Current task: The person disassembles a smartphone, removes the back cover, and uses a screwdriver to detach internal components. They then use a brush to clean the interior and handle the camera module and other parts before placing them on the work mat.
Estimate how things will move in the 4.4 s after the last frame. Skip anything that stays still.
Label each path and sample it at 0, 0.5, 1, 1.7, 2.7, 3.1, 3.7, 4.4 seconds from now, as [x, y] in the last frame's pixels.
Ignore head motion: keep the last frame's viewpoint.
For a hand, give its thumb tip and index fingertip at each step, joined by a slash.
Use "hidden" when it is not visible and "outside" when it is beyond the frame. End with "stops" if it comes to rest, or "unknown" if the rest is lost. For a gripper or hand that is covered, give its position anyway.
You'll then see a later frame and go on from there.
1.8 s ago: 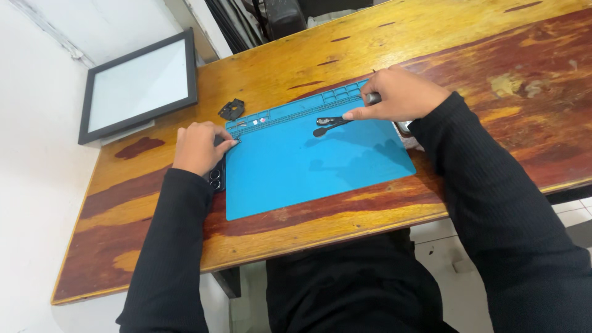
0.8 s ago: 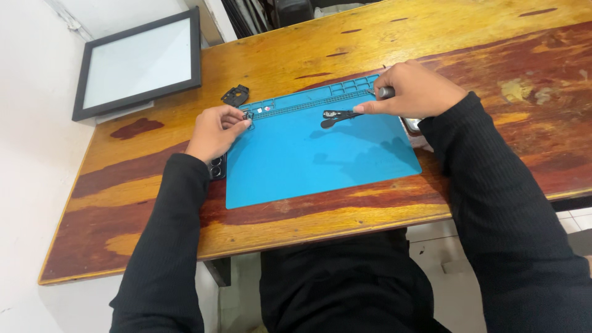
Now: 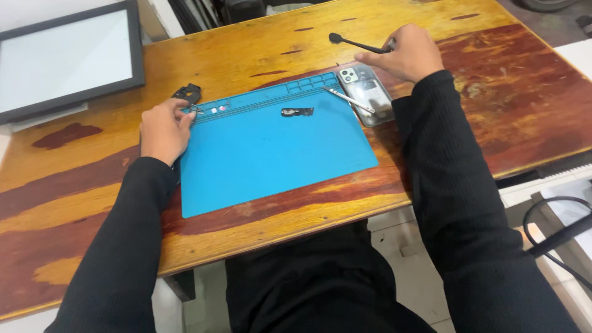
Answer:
black cleaning brush: [364, 46] [367, 58] [358, 59] [312, 77] [368, 63] [353, 55] [287, 153] [314, 101]
opened smartphone body: [367, 94] [367, 94] [367, 94] [367, 94] [382, 94] [375, 93] [295, 151] [305, 141]
clear back cover with camera plate: [365, 92] [365, 92] [365, 92] hidden [384, 90] [376, 89] [294, 148] [302, 141]
small black bracket: [192, 109] [197, 109] [206, 110] stops
oblong black speaker module: [297, 112] [297, 112] [305, 113] [293, 90] [286, 88] stops
left hand: [192, 115]/[185, 107] [203, 111]/[193, 106] [297, 122]/[294, 105] [287, 94]/[283, 88] [239, 112]/[235, 104] [239, 111]/[231, 104] [255, 139]/[249, 119] [279, 169]/[278, 127]
right hand: [359, 58]/[396, 66] [354, 86]/[391, 80] [357, 85]/[386, 77] [331, 88]/[336, 80] [369, 84]/[401, 69] [361, 84]/[388, 68] [298, 162]/[309, 133] [331, 94]/[332, 87]

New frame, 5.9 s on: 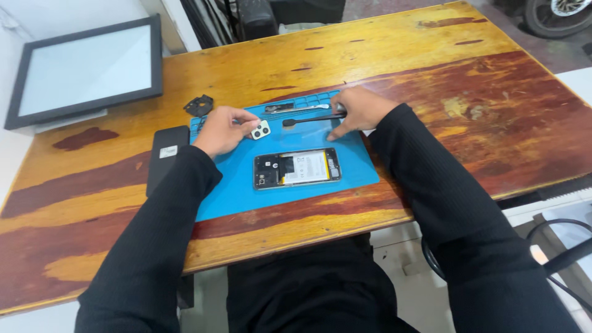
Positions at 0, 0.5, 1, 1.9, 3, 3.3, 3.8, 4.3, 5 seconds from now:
black cleaning brush: [316, 118] [313, 120] [311, 117] [309, 99] [300, 102] [303, 98] [308, 109] [299, 116] [277, 128]
gray screwdriver: hidden hidden hidden [336, 92] [326, 92] [332, 89] [339, 97] [330, 94] [317, 91]
opened smartphone body: [297, 168] [297, 168] [297, 168] [297, 168] [297, 168] [297, 168] [297, 168] [294, 167] [281, 168]
clear back cover with camera plate: [294, 129] [292, 125] [292, 125] [298, 111] [279, 104] [266, 104] [270, 119] [254, 117] [254, 117]
left hand: [257, 124]/[257, 123] [253, 115]/[254, 121] [256, 115]/[259, 121] [261, 113]/[268, 118] [240, 107]/[245, 108] [229, 108]/[227, 101] [234, 121]/[229, 108] [278, 194]/[275, 140] [288, 193]/[293, 162]
right hand: [333, 141]/[340, 118] [333, 145]/[335, 116] [331, 139]/[337, 121] [320, 118]/[332, 106] [311, 110]/[321, 94] [315, 107]/[333, 95] [320, 122]/[342, 108] [313, 125]/[327, 114] [303, 98]/[309, 95]

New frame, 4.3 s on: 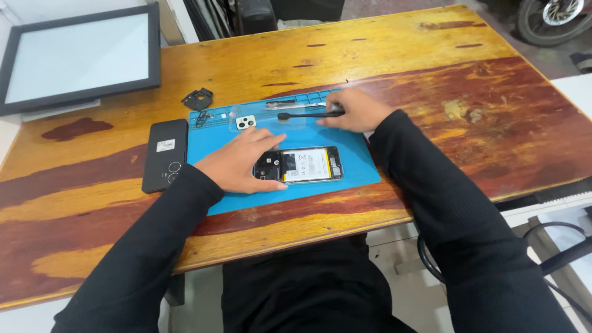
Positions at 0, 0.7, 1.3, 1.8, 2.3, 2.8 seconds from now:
black cleaning brush: [312, 115] [291, 126] [291, 126] [291, 126] [291, 126] hidden
gray screwdriver: [339, 97] [327, 92] [315, 119] [314, 121] [310, 121] [306, 135]
opened smartphone body: [298, 166] [286, 166] [281, 166] [281, 167] [280, 167] [277, 171]
left hand: [283, 192]/[283, 137] [293, 191]/[300, 161] [286, 188]/[295, 162] [287, 188]/[297, 161] [288, 186]/[295, 154] [292, 135]/[294, 131]
right hand: [320, 126]/[334, 116] [313, 98]/[318, 95] [310, 105]/[316, 106] [307, 111]/[314, 111] [302, 126]/[305, 115] [297, 112]/[317, 118]

